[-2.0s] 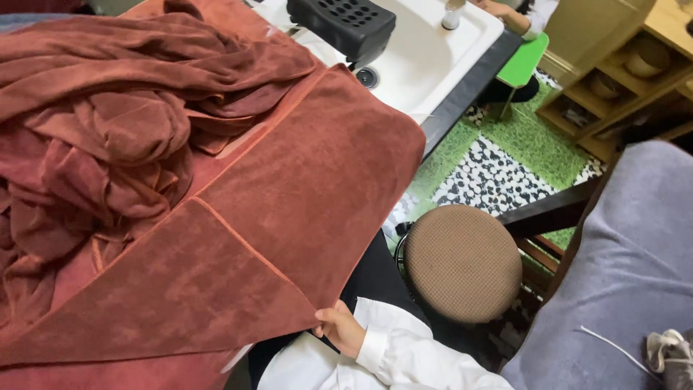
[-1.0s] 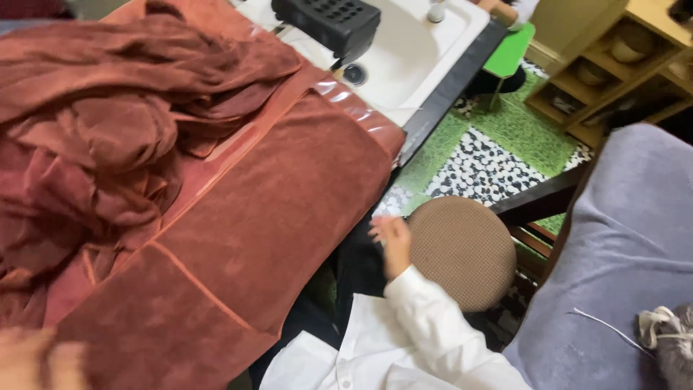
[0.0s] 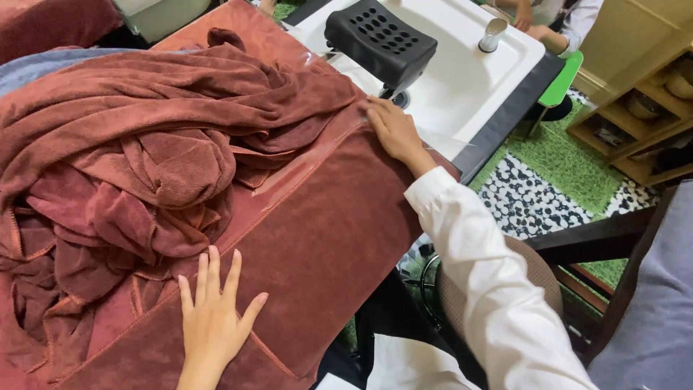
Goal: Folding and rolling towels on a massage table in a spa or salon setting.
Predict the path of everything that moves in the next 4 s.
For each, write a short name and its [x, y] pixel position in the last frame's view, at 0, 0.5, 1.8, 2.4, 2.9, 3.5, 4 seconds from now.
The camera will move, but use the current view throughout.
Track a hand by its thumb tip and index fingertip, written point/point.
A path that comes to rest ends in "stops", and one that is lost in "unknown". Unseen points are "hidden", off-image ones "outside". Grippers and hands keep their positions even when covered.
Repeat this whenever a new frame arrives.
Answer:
rust-red towel with orange stitched edge: [284, 276] [285, 280] [274, 288] [276, 283] stops

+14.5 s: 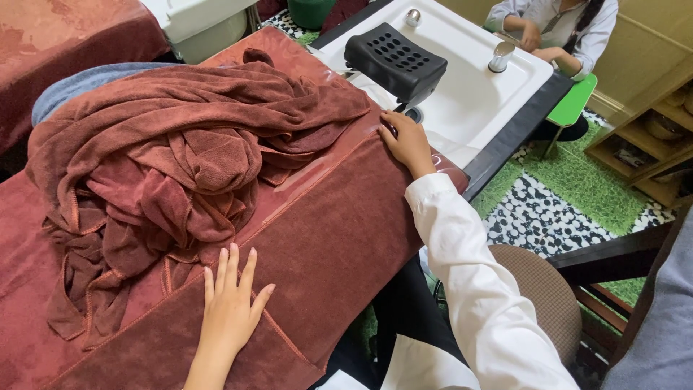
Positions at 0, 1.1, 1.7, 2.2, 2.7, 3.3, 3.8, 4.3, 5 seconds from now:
rust-red towel with orange stitched edge: [289, 270] [289, 270] [289, 270] [289, 270] [289, 270] [289, 270] [289, 270] [289, 270] [299, 295]
left hand: [272, 287]/[254, 251] [272, 286]/[253, 250] [272, 286]/[254, 250] [271, 287]/[253, 251] [270, 284]/[251, 248] [272, 284]/[253, 249] [275, 300]/[251, 260] outside/[334, 377] outside
right hand: [380, 126]/[381, 114] [381, 125]/[380, 113] [381, 125]/[381, 113] [387, 102]/[393, 113] unknown

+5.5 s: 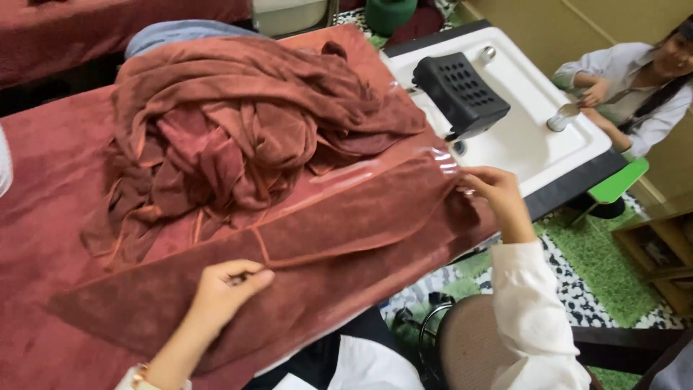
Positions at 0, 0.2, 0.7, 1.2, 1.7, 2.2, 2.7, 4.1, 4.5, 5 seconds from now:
rust-red towel with orange stitched edge: [295, 265] [297, 251] [283, 256] [284, 260] [266, 263] [271, 269] [277, 278] [284, 270] [283, 269] [277, 271]
left hand: [270, 278]/[268, 273] [257, 241]/[254, 245] [256, 225]/[253, 226] [258, 226]/[252, 221] [292, 324]/[282, 276] [230, 327]/[215, 313] [240, 308]/[246, 295] [250, 316]/[252, 289] [261, 290]/[258, 277] [211, 353]/[207, 343]
right hand: [463, 176]/[458, 171] [448, 153]/[447, 151] [424, 151]/[430, 149] [425, 152]/[431, 148] [395, 253]/[384, 219] [421, 243]/[413, 211] [264, 266]/[234, 267] [243, 247]/[235, 241] [258, 235]/[249, 237] [268, 244]/[261, 234]

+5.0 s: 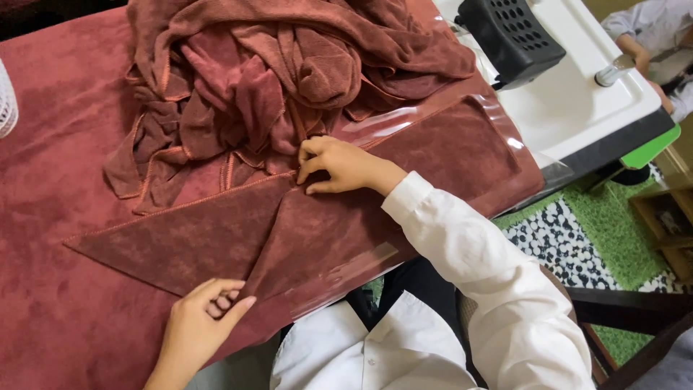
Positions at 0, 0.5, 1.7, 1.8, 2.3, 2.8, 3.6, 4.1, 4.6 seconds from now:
rust-red towel with orange stitched edge: [316, 222] [315, 218] [320, 208] stops
left hand: [250, 302]/[245, 291] [241, 297]/[237, 295] [291, 164]/[288, 158] [295, 165]/[290, 160] [297, 167]/[290, 165] stops
right hand: [306, 193]/[299, 183] [290, 188]/[288, 183] [298, 172]/[300, 158] [303, 171]/[308, 157] [310, 167]/[315, 160] stops

